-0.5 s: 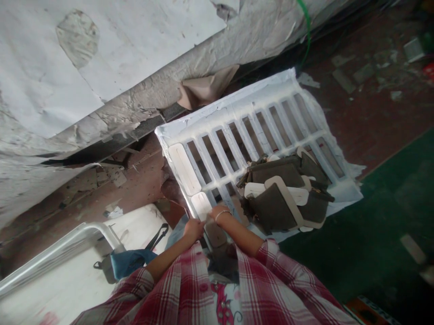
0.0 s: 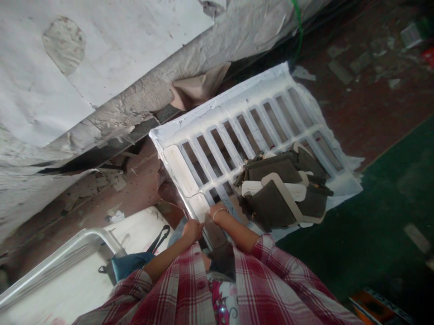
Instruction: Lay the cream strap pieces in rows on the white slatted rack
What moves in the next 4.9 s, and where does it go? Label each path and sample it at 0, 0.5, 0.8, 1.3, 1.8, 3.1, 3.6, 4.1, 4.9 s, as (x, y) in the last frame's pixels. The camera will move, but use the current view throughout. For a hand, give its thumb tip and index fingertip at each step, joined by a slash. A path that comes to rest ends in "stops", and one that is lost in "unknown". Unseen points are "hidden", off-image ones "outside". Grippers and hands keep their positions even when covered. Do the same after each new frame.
cream strip with olive pouch: (273, 203) (273, 203) (270, 203) (246, 223) (226, 206) (223, 213) (221, 210) (223, 213) (223, 213)
cream strip with olive pouch: (273, 190) (273, 190) (273, 190) (273, 190) (273, 190) (273, 190) (273, 190) (272, 190) (226, 171)
left hand: (204, 223)/(201, 232) (199, 220)/(203, 200) (200, 220)/(203, 201) (202, 222)/(203, 200) (201, 221)/(204, 200) (208, 191)/(203, 192) (208, 192)/(203, 190) (207, 201)/(213, 194) (193, 168)/(199, 171)

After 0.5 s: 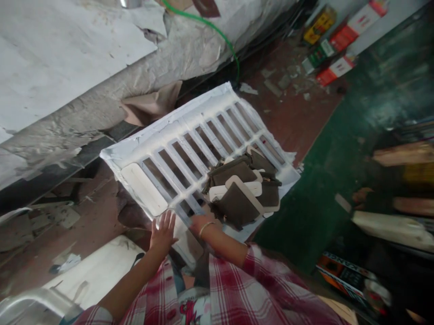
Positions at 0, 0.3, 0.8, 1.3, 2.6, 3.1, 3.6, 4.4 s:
cream strip with olive pouch: (239, 203) (236, 202) (216, 227) (197, 214) (195, 223) stops
cream strip with olive pouch: (235, 191) (235, 191) (235, 191) (235, 191) (235, 191) (235, 191) (234, 190) (188, 181)
left hand: (173, 236)/(174, 214) (173, 236)/(174, 215) (176, 237)/(174, 214) (175, 237)/(175, 214) (177, 204)/(173, 205) (177, 205)/(172, 204) (178, 214)/(184, 205) (156, 183)/(164, 185)

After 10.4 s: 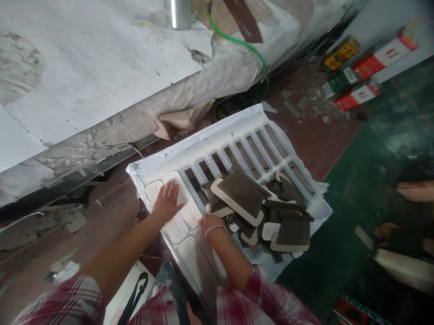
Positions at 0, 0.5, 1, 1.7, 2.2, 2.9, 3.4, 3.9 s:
cream strip with olive pouch: (239, 198) (240, 196) (227, 254) (250, 257) (234, 246) (235, 239) (236, 244) (229, 244)
cream strip with olive pouch: (216, 200) (216, 200) (216, 200) (216, 200) (216, 200) (232, 196) (238, 192) (238, 192)
left hand: (181, 200)/(176, 184) (187, 208)/(182, 190) (215, 229)/(219, 223) (231, 238)/(225, 234) (221, 233)/(212, 222) (219, 228)/(216, 221) (221, 229)/(220, 225) (215, 227)/(219, 215)
right hand: (199, 221)/(204, 223) (255, 185)/(256, 181) (237, 234)/(231, 235) (255, 259)/(253, 256) unknown

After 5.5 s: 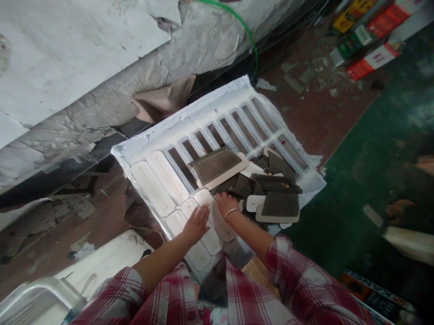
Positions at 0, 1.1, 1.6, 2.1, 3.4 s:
cream strip with olive pouch: (219, 169) (219, 169) (219, 169) (198, 132) (187, 98)
cream strip with olive pouch: (279, 204) (252, 181) (265, 173) (250, 183) (223, 195)
left hand: (210, 228)/(209, 210) (222, 217)/(217, 202) (217, 218)/(213, 198) (214, 158)/(206, 152) (183, 121)/(179, 119)
right hand: (219, 200)/(217, 198) (263, 183)/(262, 181) (289, 175)/(293, 175) (264, 198)/(266, 192) (228, 196)/(216, 180)

